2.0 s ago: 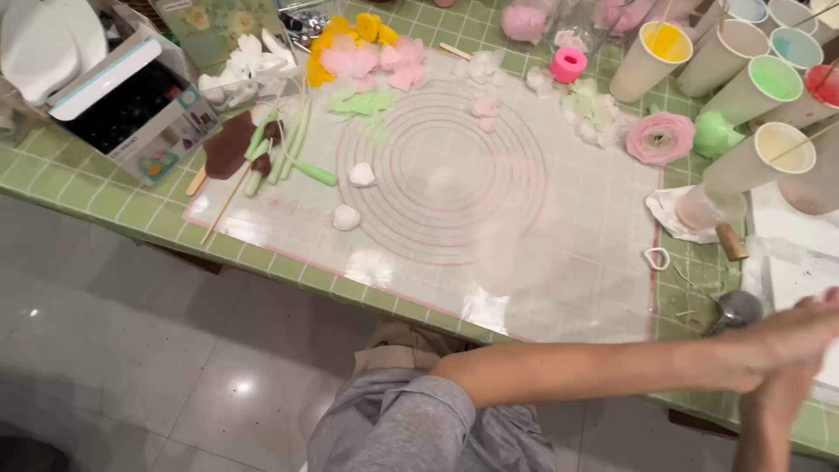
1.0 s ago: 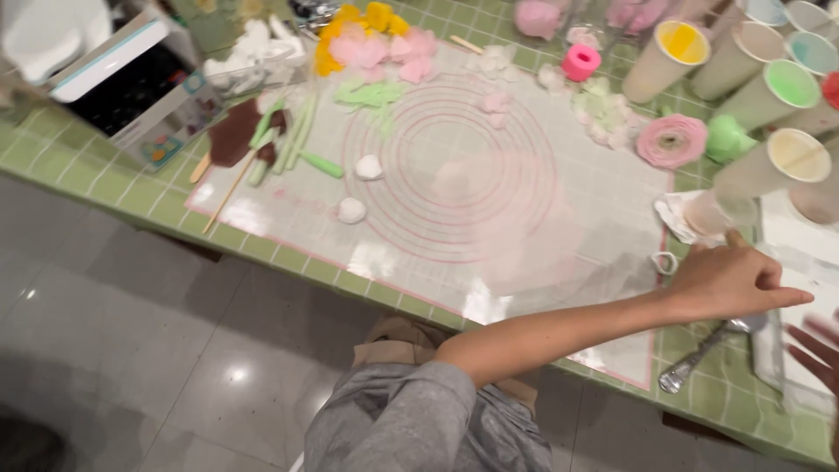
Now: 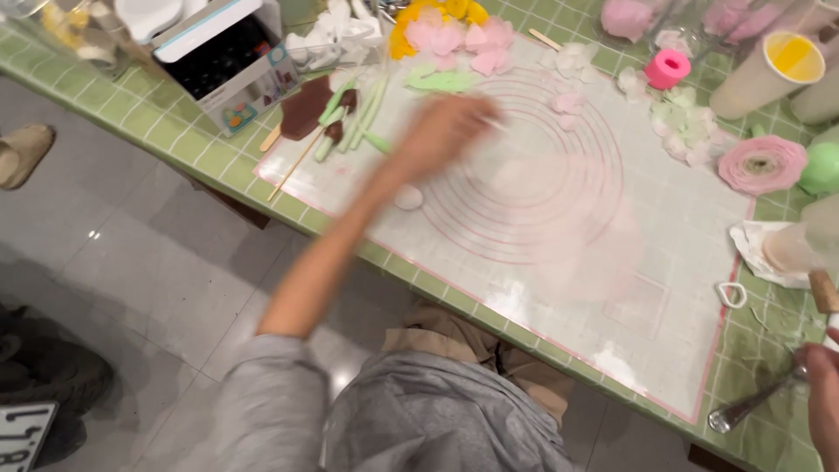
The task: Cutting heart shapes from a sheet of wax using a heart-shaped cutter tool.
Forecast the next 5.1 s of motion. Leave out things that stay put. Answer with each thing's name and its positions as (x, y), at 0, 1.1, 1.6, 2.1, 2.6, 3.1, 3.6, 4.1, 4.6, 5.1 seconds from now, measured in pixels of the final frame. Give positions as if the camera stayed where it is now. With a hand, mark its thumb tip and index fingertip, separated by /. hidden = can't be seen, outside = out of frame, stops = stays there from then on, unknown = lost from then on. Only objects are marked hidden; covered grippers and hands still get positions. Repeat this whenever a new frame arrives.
white heart-shaped cutter: (732, 294) (664, 234) (604, 161) (530, 173) (528, 179) (526, 180) (520, 183) stops
left hand: (486, 138)/(498, 127) (611, 179)/(609, 171) (609, 149)/(612, 147) (530, 158)/(522, 156) (526, 168)/(516, 168) (520, 172)/(522, 160) (518, 177)/(516, 170) (511, 172)/(511, 174) (516, 179)/(515, 172) (517, 183)/(525, 165)
right hand: (816, 359)/(799, 359) (677, 254)/(684, 240) (626, 175)/(628, 166) (566, 191)/(565, 170) (533, 190)/(543, 165) (530, 189)/(539, 168) (524, 190)/(533, 178) (522, 183)/(534, 184) (525, 190)/(535, 183) (572, 188)/(577, 165)

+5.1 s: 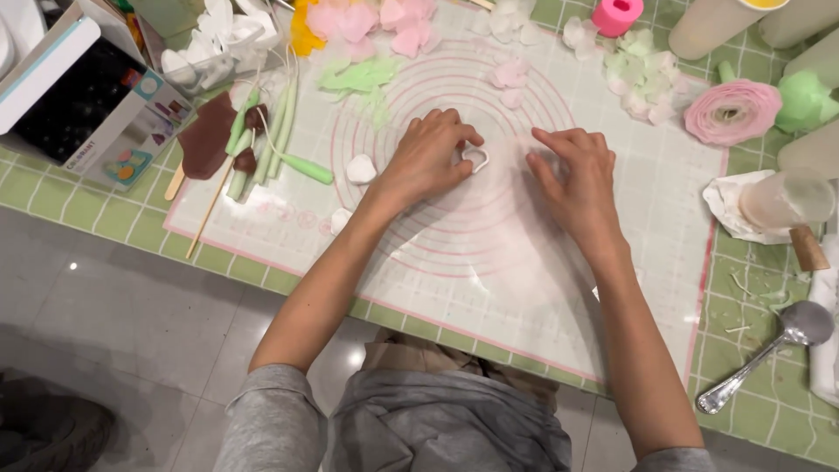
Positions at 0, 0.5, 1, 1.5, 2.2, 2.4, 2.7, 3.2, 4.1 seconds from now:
white heart-shaped cutter: (475, 160) (475, 160) (476, 156) (466, 161) (491, 153) (408, 59) (336, 40) (324, 37) (447, 108)
white petal mold half: (341, 220) (341, 220) (341, 220) (341, 220) (341, 220) (341, 220) (341, 220) (347, 199) (511, 157)
left hand: (468, 167)/(473, 143) (471, 178)/(484, 154) (469, 175)/(480, 153) (462, 165)/(477, 142) (494, 151)/(494, 140) (426, 79)/(427, 65) (347, 39)/(351, 27) (340, 41)/(342, 30) (457, 98)/(452, 92)
right hand: (529, 164)/(531, 136) (514, 182)/(524, 150) (513, 179)/(519, 143) (504, 180)/(510, 146) (504, 173)/(507, 159) (489, 169)/(486, 149) (357, 188)/(346, 161) (329, 220)/(335, 185) (507, 147)/(497, 102)

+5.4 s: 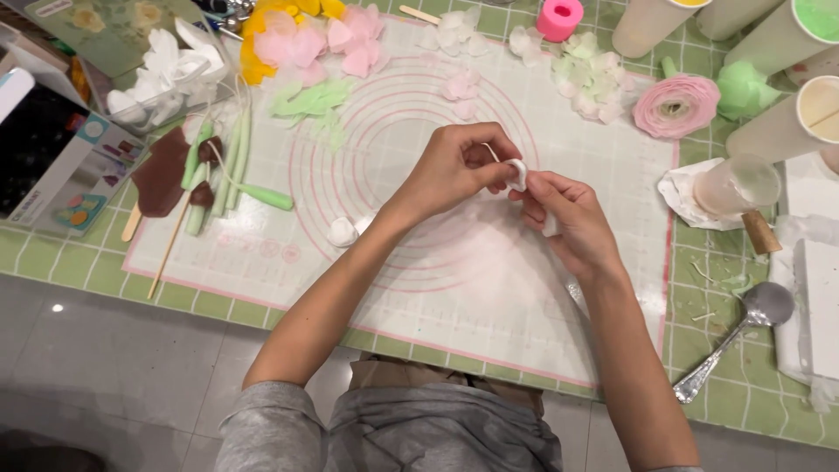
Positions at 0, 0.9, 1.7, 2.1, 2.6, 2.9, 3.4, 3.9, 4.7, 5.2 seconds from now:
white heart-shaped cutter: (515, 174) (381, 156) stops
white petal mold half: (549, 224) (533, 227) (515, 186) (508, 187) (509, 185) (503, 185) (495, 188) (521, 174) (547, 165) (547, 162)
white petal mold half: (341, 232) (341, 232) (341, 232) (341, 232) (341, 232) (341, 232) (349, 228) (519, 127) (547, 151) (545, 155)
pale pink wax heart petal: hidden (513, 170) (510, 183) (507, 185) (508, 184) (502, 185) (495, 187) (521, 173) hidden hidden
left hand: (511, 167)/(510, 162) (372, 138)/(385, 126) (506, 177)/(503, 178) (505, 184)/(496, 183) (505, 182)/(496, 170) (497, 179)/(488, 166) (336, 245)/(343, 220) (520, 160)/(522, 119) (528, 180)/(545, 162) (537, 186)/(544, 172)
right hand: (536, 176)/(517, 180) (524, 181)/(511, 185) (530, 192)/(527, 152) (527, 186)/(523, 158) (526, 187)/(525, 159) (516, 189)/(508, 162) (513, 191)/(497, 169) (539, 180)/(518, 158) (571, 167)/(547, 151) (566, 165)/(545, 149)

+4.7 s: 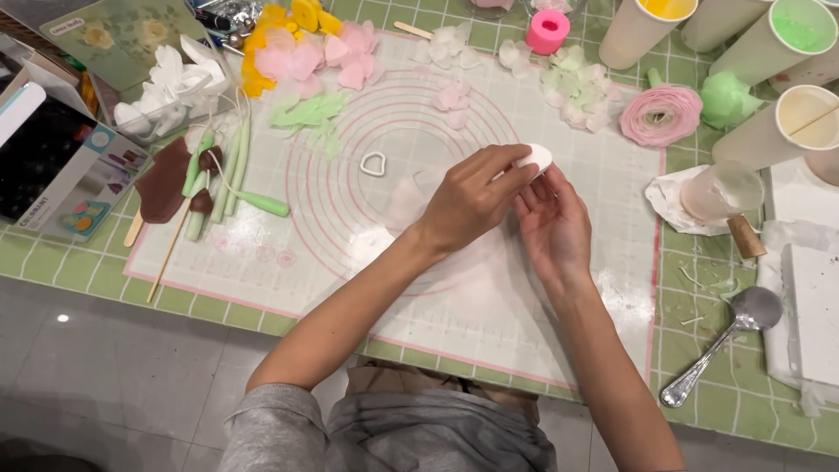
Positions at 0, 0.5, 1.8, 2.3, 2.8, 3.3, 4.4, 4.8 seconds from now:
white petal mold half: (535, 170) (535, 168) (520, 178) (526, 176) (516, 182) (526, 174) (536, 174) (536, 177)
white petal mold half: (535, 157) (532, 161) (516, 171) (524, 168) (515, 174) (522, 168) (394, 142) (394, 142)
left hand: (516, 184)/(531, 165) (524, 189)/(530, 175) (518, 185)/(519, 168) (520, 185)/(522, 165) (515, 173)/(515, 169) (516, 193)/(521, 147) (496, 162)/(494, 155) (517, 186)/(516, 176)
right hand: (557, 171)/(535, 157) (552, 170)/(533, 155) (524, 181)/(523, 165) (533, 177)/(527, 161) (523, 183)/(522, 167) (535, 176)/(533, 163) (561, 172)/(533, 166) (553, 172)/(534, 165)

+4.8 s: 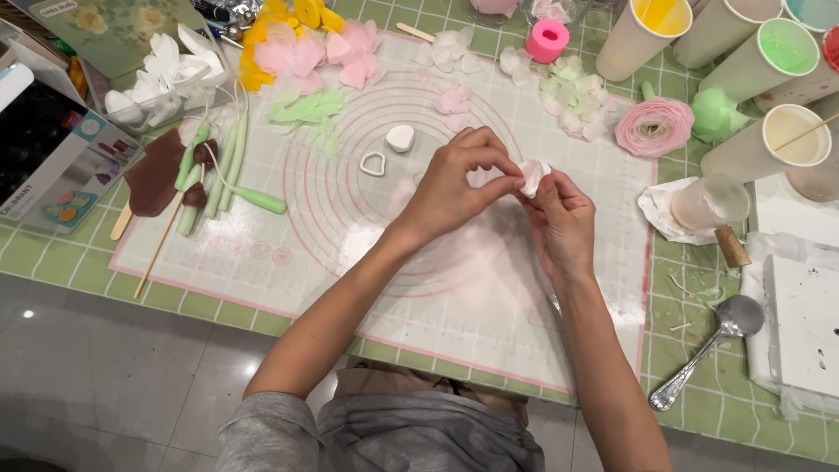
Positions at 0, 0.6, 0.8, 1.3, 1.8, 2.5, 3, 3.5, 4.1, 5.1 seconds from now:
white heart-shaped cutter: (372, 164) (372, 164) (385, 167) (418, 173) (450, 180) (448, 179) (451, 183) hidden hidden (462, 168)
white petal mold half: (534, 178) (581, 160) (572, 163) (557, 170) hidden hidden hidden hidden hidden (532, 174)
pale pink wax heart petal: (530, 174) (495, 142) (485, 133) stops
left hand: (517, 185)/(516, 175) (484, 145)/(493, 131) (425, 141)/(430, 125) (404, 181)/(404, 153) (450, 195)/(452, 166) (443, 183)/(445, 170) (450, 179)/(437, 176) (448, 179)/(442, 173) (449, 178)/(445, 168) (461, 185)/(456, 167)
right hand: (550, 174)/(531, 166) (602, 161)/(594, 147) (593, 163)/(585, 145) (569, 164)/(562, 149) (487, 209)/(475, 184) (469, 203)/(458, 174) (460, 203)/(459, 196) (456, 202)/(453, 194) (463, 209)/(460, 190) (529, 178)/(525, 159)

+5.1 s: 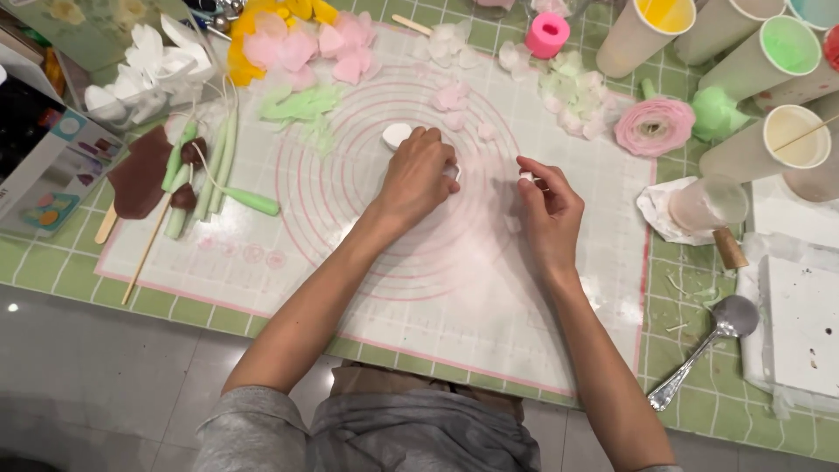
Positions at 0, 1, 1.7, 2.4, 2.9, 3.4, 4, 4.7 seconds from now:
white heart-shaped cutter: (455, 172) (447, 175) (447, 175) (489, 182) (487, 180) (485, 180) (429, 150) (424, 143)
white petal mold half: (527, 178) (526, 179) (524, 180) (527, 203) (529, 200) (529, 201) (536, 200) (507, 202)
pale pink wax heart petal: hidden hidden hidden hidden (497, 185) (500, 184) (516, 172) (500, 193)
left hand: (454, 188)/(449, 169) (447, 188)/(450, 164) (449, 188)/(444, 179) (491, 182)/(496, 178) (485, 180)/(485, 170) (478, 173)/(495, 166) (427, 139)/(433, 127) (491, 187)/(488, 188)
right hand: (524, 182)/(520, 162) (523, 182)/(519, 163) (522, 186)/(516, 164) (501, 196)/(502, 177) (505, 194)/(504, 181) (503, 194)/(500, 191) (531, 181)/(521, 181) (528, 189)/(496, 174)

